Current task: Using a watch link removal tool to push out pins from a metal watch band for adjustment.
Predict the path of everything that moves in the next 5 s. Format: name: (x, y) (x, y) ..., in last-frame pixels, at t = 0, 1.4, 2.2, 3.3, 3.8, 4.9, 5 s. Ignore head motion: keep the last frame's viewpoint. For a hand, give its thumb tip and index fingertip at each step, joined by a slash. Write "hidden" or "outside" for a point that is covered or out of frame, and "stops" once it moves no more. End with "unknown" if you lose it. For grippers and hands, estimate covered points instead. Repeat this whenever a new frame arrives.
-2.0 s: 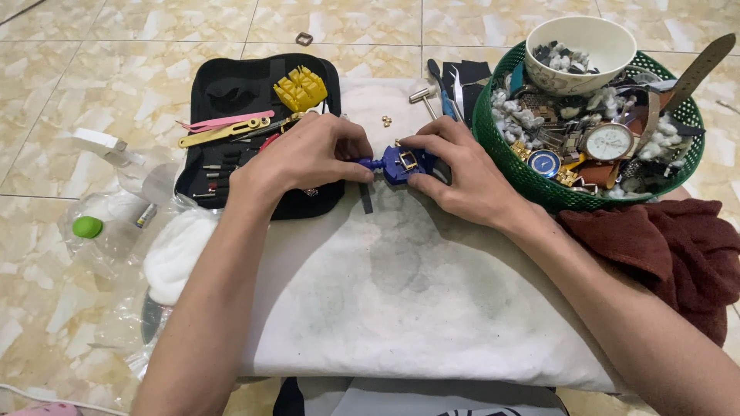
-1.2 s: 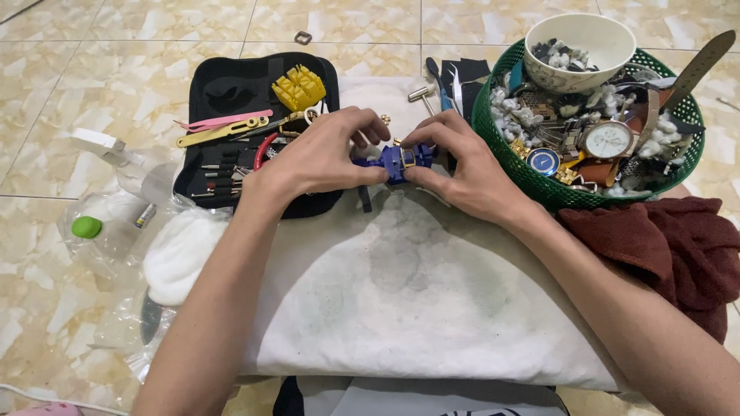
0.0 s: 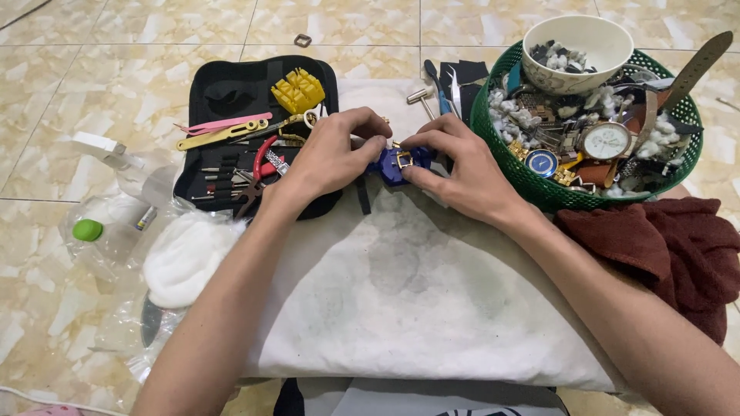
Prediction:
left hand: (380, 143)/(389, 137) (358, 167)/(361, 167) (356, 176)/(362, 167) (365, 182)/(364, 159) (359, 177)/(358, 162) (369, 177)/(363, 165) (370, 177)/(363, 164)
right hand: (405, 173)/(403, 146) (410, 165)/(404, 147) (415, 179)/(408, 124) (409, 169)/(408, 152) stops

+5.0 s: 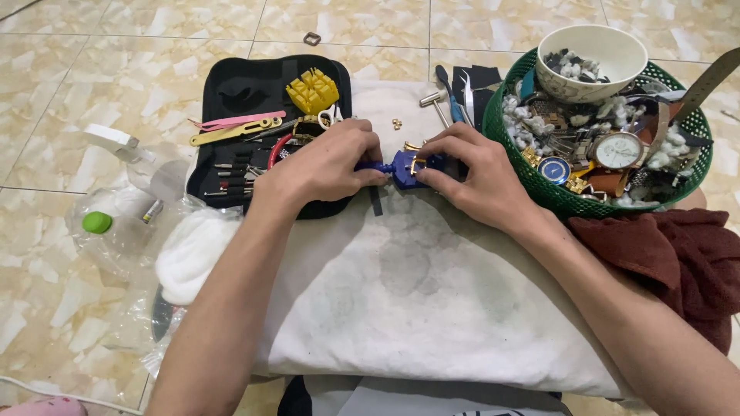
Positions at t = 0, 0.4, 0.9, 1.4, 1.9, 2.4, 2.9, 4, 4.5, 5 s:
small grey sandpaper strip: hidden hidden hidden hidden hidden (457, 166) (449, 165) hidden hidden (438, 178)
left hand: (380, 178)/(373, 164) (392, 184)/(376, 167) (410, 187)/(395, 150) (407, 192)/(396, 155) stops
right hand: (420, 172)/(417, 154) (423, 173)/(422, 153) (451, 150)/(436, 134) (456, 147)/(440, 146) (444, 153)/(443, 153) (435, 152)/(425, 146) (430, 153)/(417, 152) (423, 164)/(415, 172) stops

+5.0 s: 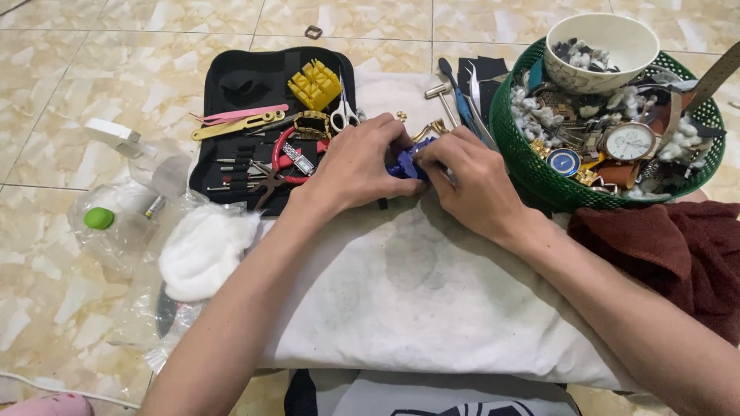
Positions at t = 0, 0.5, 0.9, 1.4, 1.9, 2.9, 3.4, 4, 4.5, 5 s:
small grey sandpaper strip: (445, 172) (455, 160) (445, 173) hidden hidden (459, 168) stops
right hand: (423, 156)/(423, 165) (433, 143)/(432, 153) (426, 152)/(424, 167) (427, 158)/(424, 175) (434, 160)/(424, 175) (433, 157)/(430, 166) (429, 147)/(424, 158) (424, 153)/(419, 162) stops

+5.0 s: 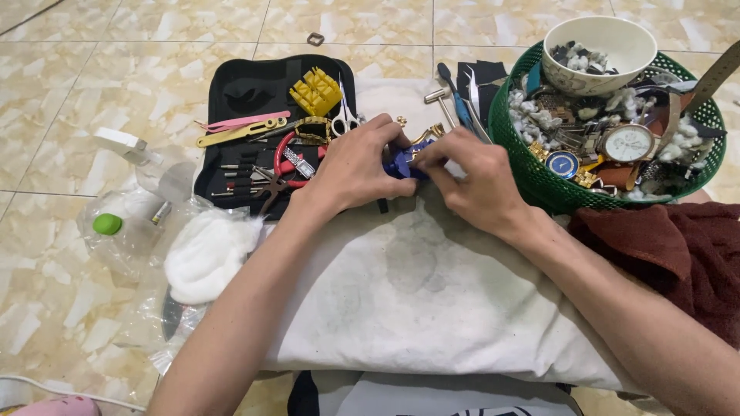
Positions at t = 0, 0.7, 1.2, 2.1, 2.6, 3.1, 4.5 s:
small grey sandpaper strip: (453, 169) (451, 172) (452, 176) (453, 185) stops
left hand: (419, 186)/(404, 147) (419, 189)/(405, 149) (425, 181)/(413, 137) (423, 155)/(417, 141) (426, 188)/(412, 147) stops
right hand: (424, 160)/(421, 164) (423, 161)/(420, 167) (436, 147)/(434, 153) (434, 142)/(434, 147) (427, 146)/(425, 140) (424, 145)/(423, 139) (419, 157)/(420, 153)

